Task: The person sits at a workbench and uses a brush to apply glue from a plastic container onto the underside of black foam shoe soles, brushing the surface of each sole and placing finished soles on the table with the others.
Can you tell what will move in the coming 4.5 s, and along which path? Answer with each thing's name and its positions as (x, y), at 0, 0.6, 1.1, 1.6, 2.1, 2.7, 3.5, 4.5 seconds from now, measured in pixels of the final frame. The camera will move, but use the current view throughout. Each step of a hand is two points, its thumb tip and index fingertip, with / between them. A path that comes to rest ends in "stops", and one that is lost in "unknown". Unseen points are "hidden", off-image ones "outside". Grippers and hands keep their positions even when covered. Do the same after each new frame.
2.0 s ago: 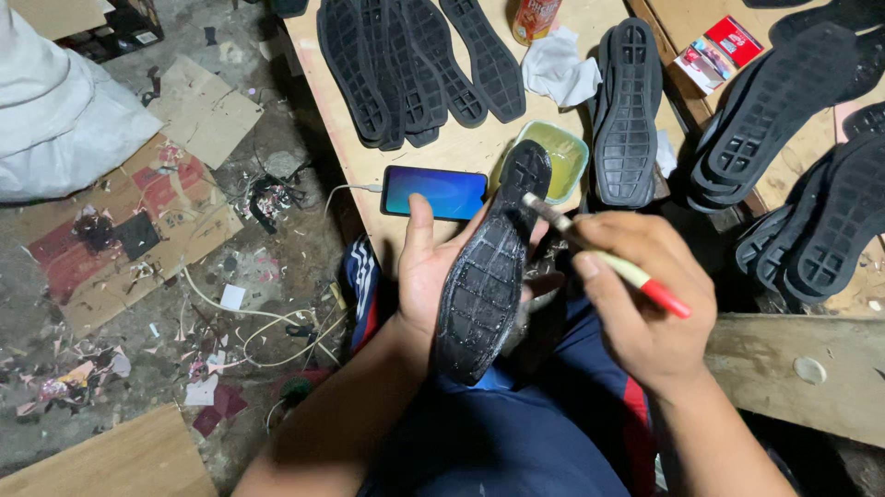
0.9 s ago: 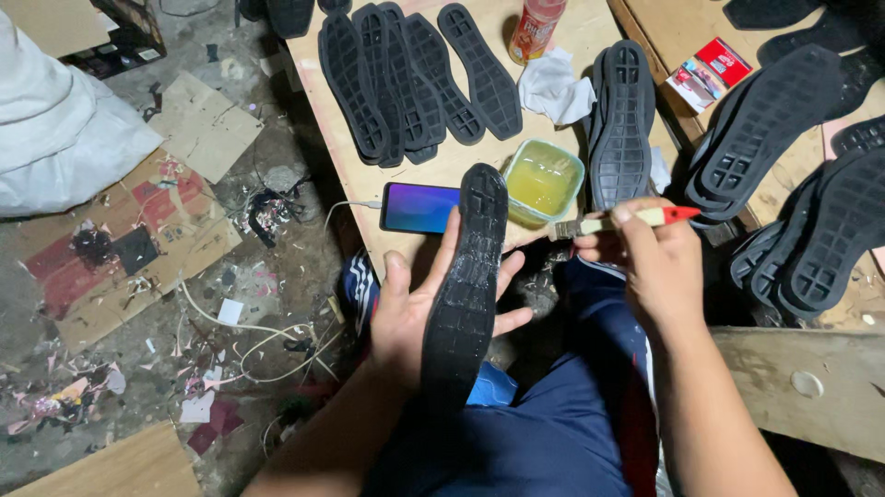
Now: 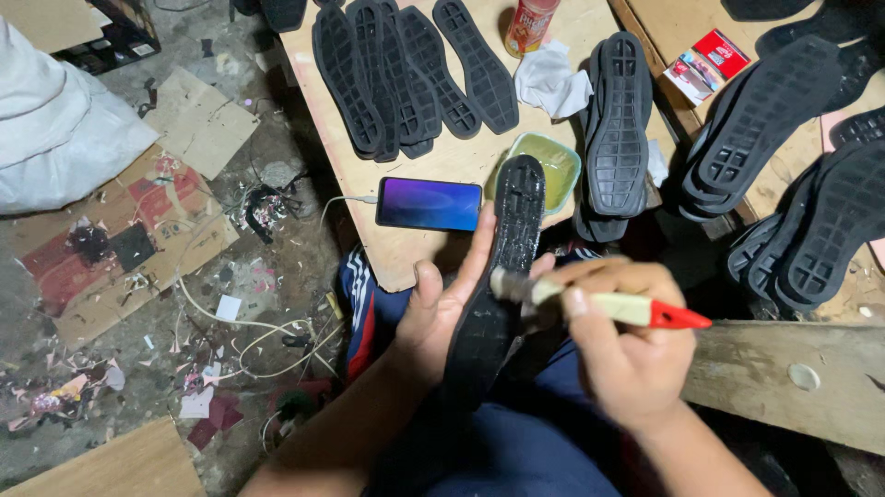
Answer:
glue brush with red-tipped cream handle: (597, 304) (549, 335) (550, 346) (534, 392) (564, 377) (580, 394) (553, 426) (614, 303)
black foam shoe sole: (499, 279) (500, 257) (511, 235) (500, 208) (492, 196) (469, 191) (459, 204) (398, 230)
left hand: (414, 265)/(496, 212) (411, 215)/(498, 179) (408, 198)/(537, 190) (395, 167)/(535, 154) (384, 158)/(522, 151) (364, 169)/(495, 138) (360, 184)/(484, 158) (323, 202)/(404, 169)
right hand: (566, 287)/(580, 278) (531, 331)/(539, 315) (538, 350)/(543, 336) (522, 396)/(520, 382) (550, 390)/(553, 382) (547, 388)/(551, 374) (528, 423)/(524, 408) (632, 281)/(611, 276)

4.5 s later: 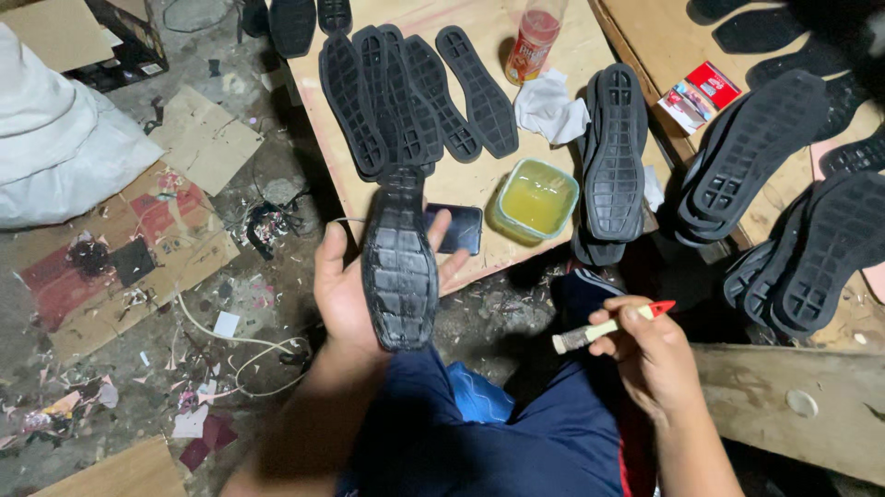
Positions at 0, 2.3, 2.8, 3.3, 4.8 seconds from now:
glue brush with red-tipped cream handle: (613, 326) hidden (611, 329) hidden (633, 313)
black foam shoe sole: (400, 251) outside outside stops
black foam shoe sole: (617, 150) (617, 150) (617, 150) (617, 150) (673, 65)
left hand: (327, 225)/(407, 193) outside outside (663, 286)/(679, 243) (670, 101)/(695, 62)

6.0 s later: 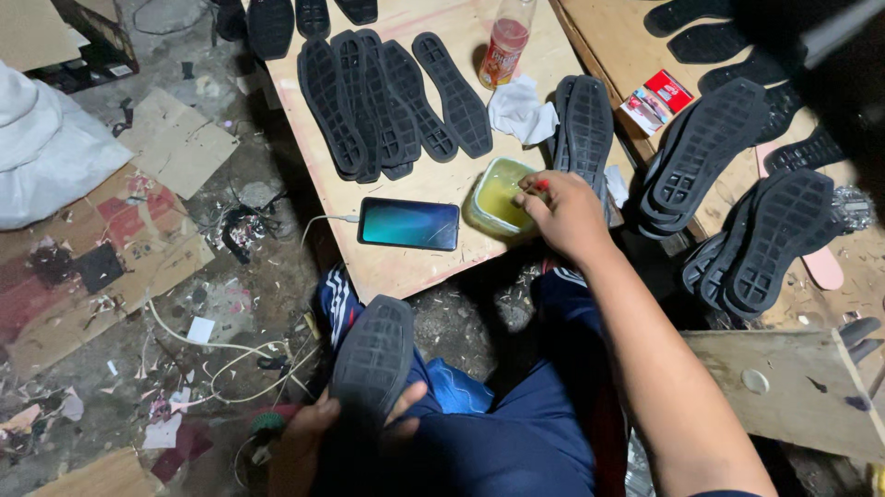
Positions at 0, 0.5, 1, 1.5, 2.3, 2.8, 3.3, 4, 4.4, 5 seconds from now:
glue brush with red-tipped cream handle: (532, 189) (563, 206) (579, 289) (573, 300) (565, 354) (561, 401) (563, 351) (561, 377) (560, 374) (572, 396)
black foam shoe sole: (365, 387) (377, 305) (455, 259) (463, 263) (460, 239) (445, 212) (467, 220) (479, 240) (481, 240) (476, 234)
left hand: (329, 393)/(378, 350) (347, 321)/(399, 286) (434, 299)/(468, 243) (442, 291)/(478, 248) (438, 252)/(463, 206) (430, 238)/(446, 178) (458, 261)/(458, 190) (444, 241)/(480, 203) (448, 230)/(480, 188) (440, 226)/(468, 181)
right hand: (516, 199)/(522, 187) (553, 210)/(550, 203) (568, 288)/(572, 272) (541, 314)/(549, 296) (529, 355)/(538, 340) (530, 394)/(533, 372) (539, 354)/(553, 337) (531, 376)/(533, 354) (527, 384)/(533, 365) (550, 397)/(553, 386)

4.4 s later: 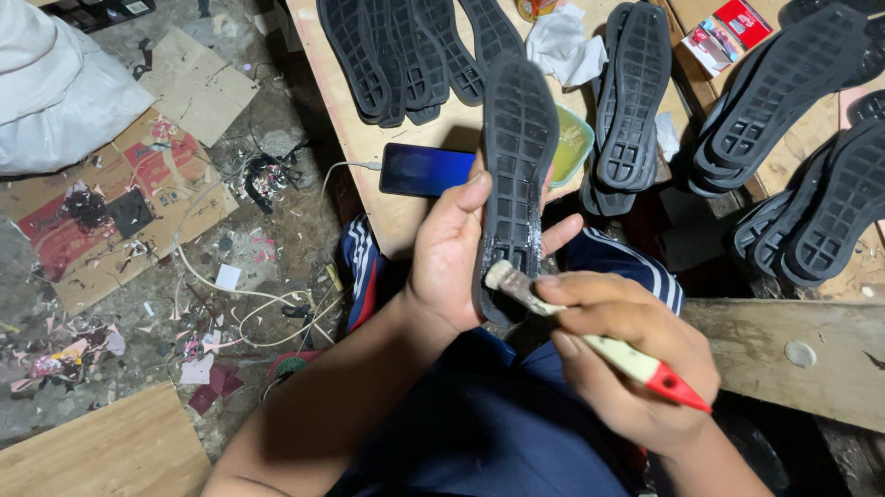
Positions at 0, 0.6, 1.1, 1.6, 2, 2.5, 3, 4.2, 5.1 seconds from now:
glue brush with red-tipped cream handle: (597, 340) (609, 363) (627, 165) (584, 132) (616, 188) (598, 231) (565, 335) (588, 243) (623, 129)
black foam shoe sole: (514, 191) (509, 185) (405, 188) (389, 233) (442, 237) (510, 243) (498, 222) (501, 259) (446, 261)
left hand: (479, 178)/(517, 130) (470, 173)/(503, 123) (261, 205)/(423, 140) (287, 231)/(407, 168) (359, 197)/(455, 162) (436, 201)/(502, 142) (420, 183)/(480, 131) (416, 199)/(514, 158) (346, 213)/(468, 176)
right hand: (559, 347)/(568, 328) (583, 363)/(589, 351) (607, 179)/(614, 163) (568, 146)/(576, 135) (614, 180)/(606, 184) (570, 237)/(581, 223) (524, 331)/(532, 316) (552, 235)/(565, 209) (594, 143)/(597, 128)

